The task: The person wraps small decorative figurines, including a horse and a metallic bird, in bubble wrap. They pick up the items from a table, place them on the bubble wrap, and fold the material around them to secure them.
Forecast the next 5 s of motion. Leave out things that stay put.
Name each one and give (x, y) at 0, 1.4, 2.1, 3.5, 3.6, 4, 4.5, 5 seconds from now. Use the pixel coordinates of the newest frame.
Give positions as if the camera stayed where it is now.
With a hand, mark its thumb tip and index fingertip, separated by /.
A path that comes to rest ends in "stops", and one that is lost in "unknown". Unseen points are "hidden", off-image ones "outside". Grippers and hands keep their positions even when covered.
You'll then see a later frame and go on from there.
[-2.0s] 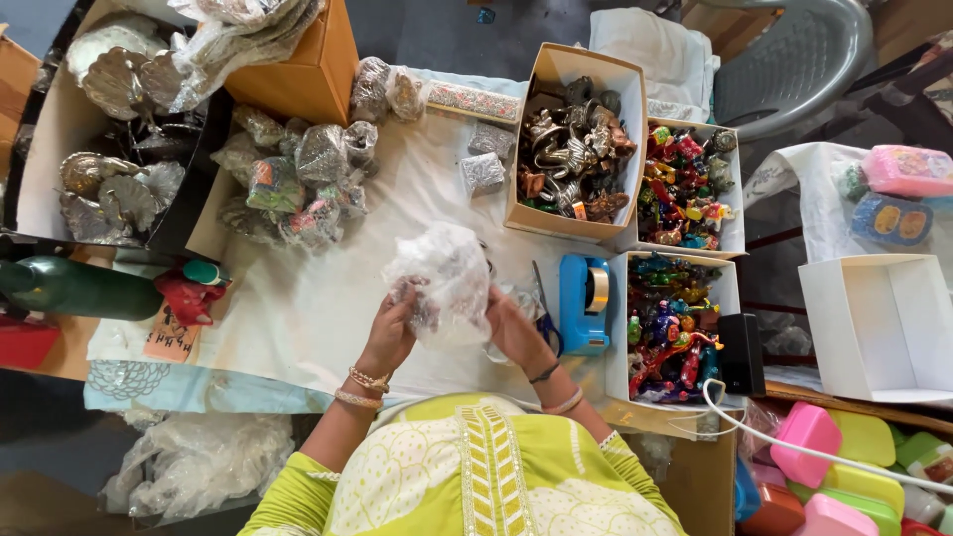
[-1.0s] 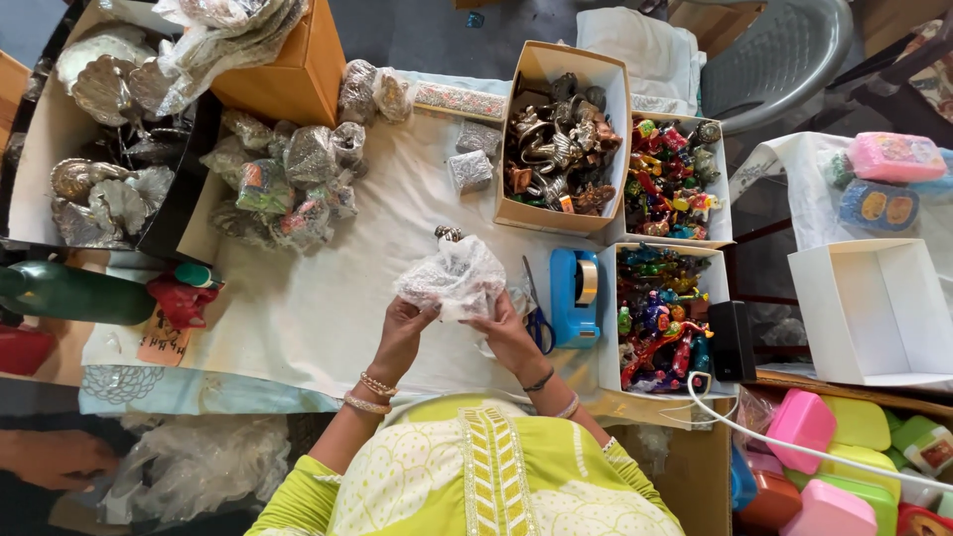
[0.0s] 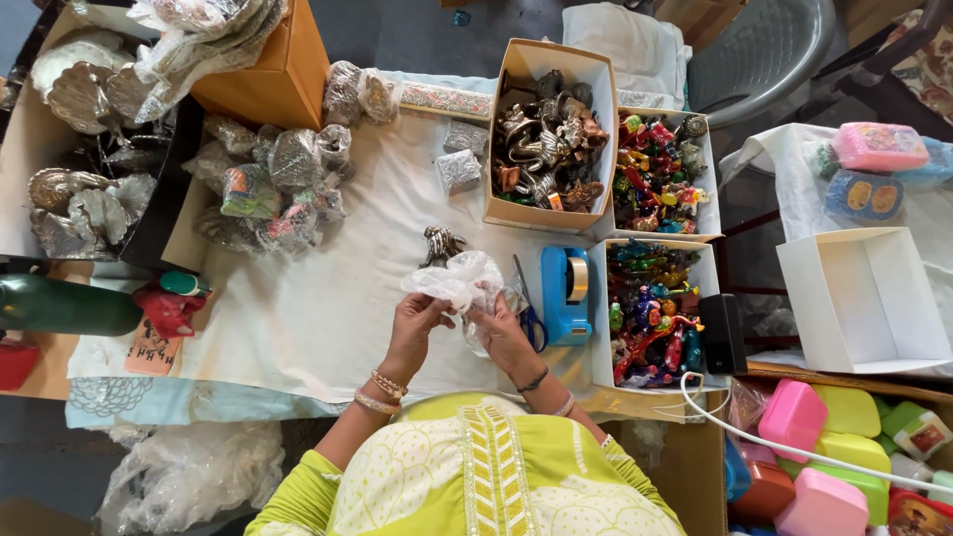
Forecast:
clear bubble wrap sheet: (454, 281) (453, 288) (449, 304) (449, 310) (451, 313) (458, 309) stops
left hand: (443, 299)/(448, 296) (452, 309)/(450, 298) (401, 334)/(407, 303) (417, 295)/(416, 291) (421, 301)/(421, 286) (419, 301)/(420, 292) (440, 305)/(428, 286) (420, 287)/(415, 287)
right hand: (473, 310)/(478, 281) (477, 305)/(473, 291) (486, 326)/(487, 299) (482, 294)/(478, 285) (475, 298)/(475, 297) (497, 285)/(504, 297) (479, 290)/(477, 289) (495, 275)/(499, 282)

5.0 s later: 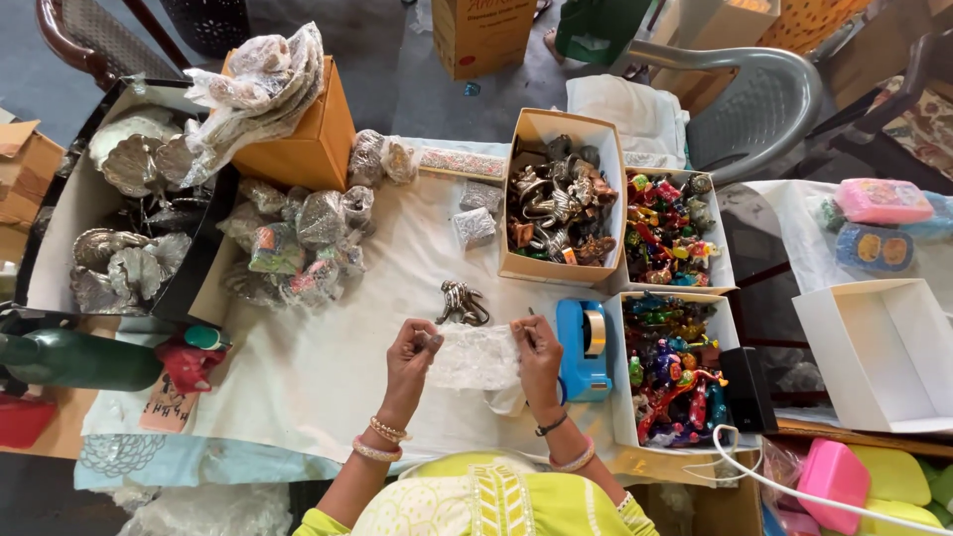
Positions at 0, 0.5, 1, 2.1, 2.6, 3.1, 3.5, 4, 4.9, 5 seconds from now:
clear bubble wrap sheet: (475, 356) (475, 353) (472, 334) (436, 338) (487, 307) (458, 303) (438, 304) (430, 335) (435, 351) (432, 348)
left hand: (441, 336)/(436, 337) (424, 321)/(419, 319) (439, 307)/(434, 304) (447, 318)/(452, 310) (420, 333)/(419, 322) (392, 313)/(395, 310) (364, 350)/(367, 334) (384, 371)/(388, 366) (455, 400)/(448, 356) (454, 401)/(444, 359)
right hand: (513, 324)/(516, 331) (546, 298)/(540, 303) (496, 304)/(496, 309) (468, 325)/(475, 280) (546, 259)/(538, 268) (527, 272)/(523, 268) (515, 307)/(508, 309) (497, 355)/(496, 351) (483, 333)/(480, 311) (467, 331)/(474, 307)

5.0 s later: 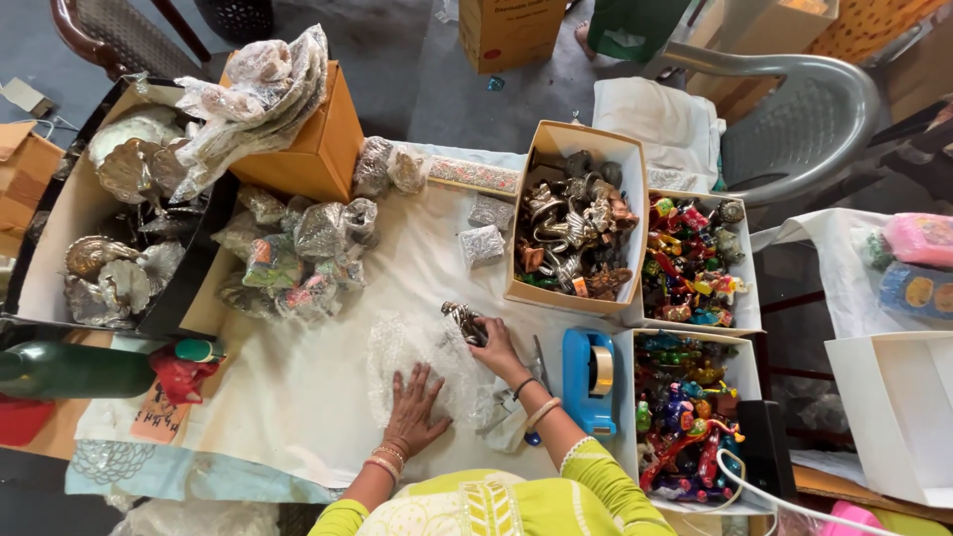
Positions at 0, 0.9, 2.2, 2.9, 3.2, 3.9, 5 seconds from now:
clear bubble wrap sheet: (429, 369) (382, 326) (357, 296) stops
metallic figurine: (465, 323) (515, 341) (414, 344) (413, 326) (427, 328) (424, 326) (425, 348)
white wiping cloth: (503, 415) (503, 415) (409, 343) (450, 350) (470, 332) (459, 340) (503, 324)
left hand: (450, 419)/(442, 375) (452, 367)/(449, 351) (437, 343)/(446, 326) (404, 314)/(439, 311) (414, 310)/(446, 312) (429, 315)/(451, 317) (452, 359)/(448, 344)
right hand: (469, 345)/(477, 321) (556, 361)/(557, 354) (424, 347)/(418, 319) (457, 385)/(442, 370) (506, 345)/(503, 330) (460, 356)/(459, 346) (471, 366)/(474, 351)

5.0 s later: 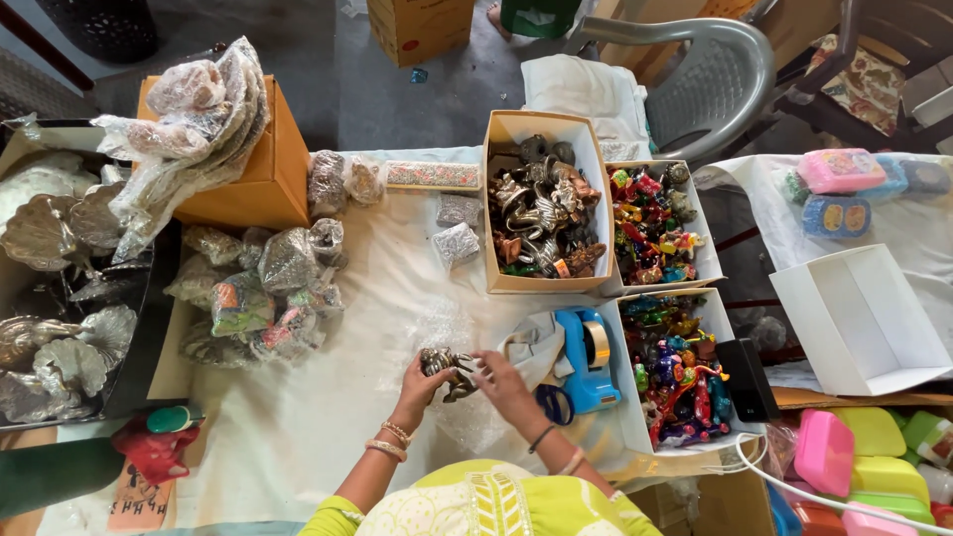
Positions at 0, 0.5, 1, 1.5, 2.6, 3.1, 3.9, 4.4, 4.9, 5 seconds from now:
clear bubble wrap sheet: (454, 372) (454, 372) (462, 372) (451, 350) (437, 356) (420, 366) (442, 364) (450, 373) (443, 378) (442, 379)
metallic figurine: (447, 372) (442, 377) (431, 389) (446, 365) stops
left hand: (453, 370)/(445, 356) (444, 374)/(436, 361) (433, 384)/(425, 373) (450, 360)/(434, 350) (445, 364)/(429, 344) (419, 439)/(417, 394) (431, 331)/(422, 323) (434, 360)/(437, 347) (439, 387)/(447, 360) (440, 388)/(447, 361)
right hand: (475, 374)/(474, 357) (497, 353)/(492, 348) (475, 378)/(481, 350) (495, 331)/(500, 310) (465, 395)/(461, 390) (447, 387)/(435, 376) (448, 389)/(435, 381) (447, 389)/(437, 382) (446, 386)/(456, 360) (449, 385)/(451, 348)

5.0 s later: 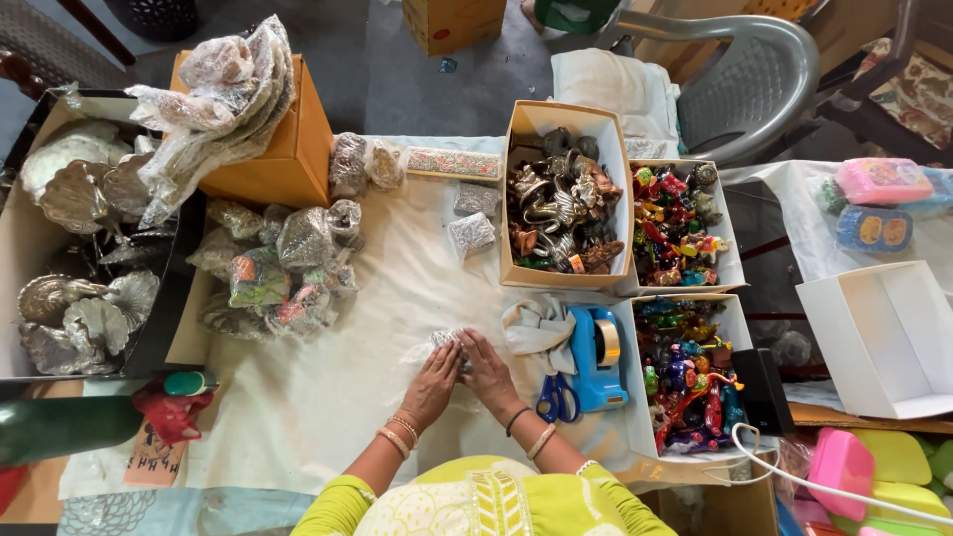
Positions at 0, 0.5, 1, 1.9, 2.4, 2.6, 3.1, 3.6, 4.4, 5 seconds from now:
left hand: (450, 376)/(459, 349) (447, 398)/(457, 375) (425, 365)/(418, 335) (447, 372)/(447, 365) (440, 383)/(440, 378) (456, 377)/(455, 371) (462, 393)/(462, 366) (451, 364)/(457, 355) (454, 362)/(465, 353) (447, 365)/(463, 347)
right hand: (459, 373)/(463, 336) (461, 376)/(449, 351) (461, 377)/(445, 359) (462, 378)/(450, 364) (457, 378)/(450, 366) (460, 377)/(456, 358) (473, 370)/(453, 354) (475, 372)/(464, 350) (497, 376)/(491, 367) (466, 352)/(475, 338)

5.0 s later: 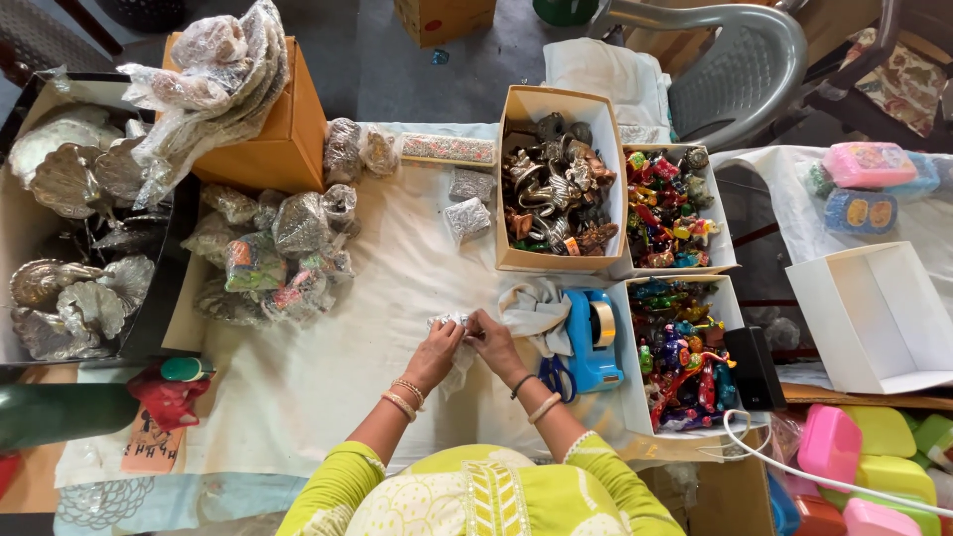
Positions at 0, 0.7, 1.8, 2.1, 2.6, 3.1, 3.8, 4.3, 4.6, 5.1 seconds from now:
right hand: (464, 338)/(472, 325) (462, 394)/(457, 376) (462, 339)/(466, 330) (458, 341)/(462, 334) (463, 342)/(461, 319) (465, 338)/(470, 330) (477, 330)/(485, 322) (619, 360)/(626, 357) (606, 361)/(615, 366) (622, 363)/(622, 367)

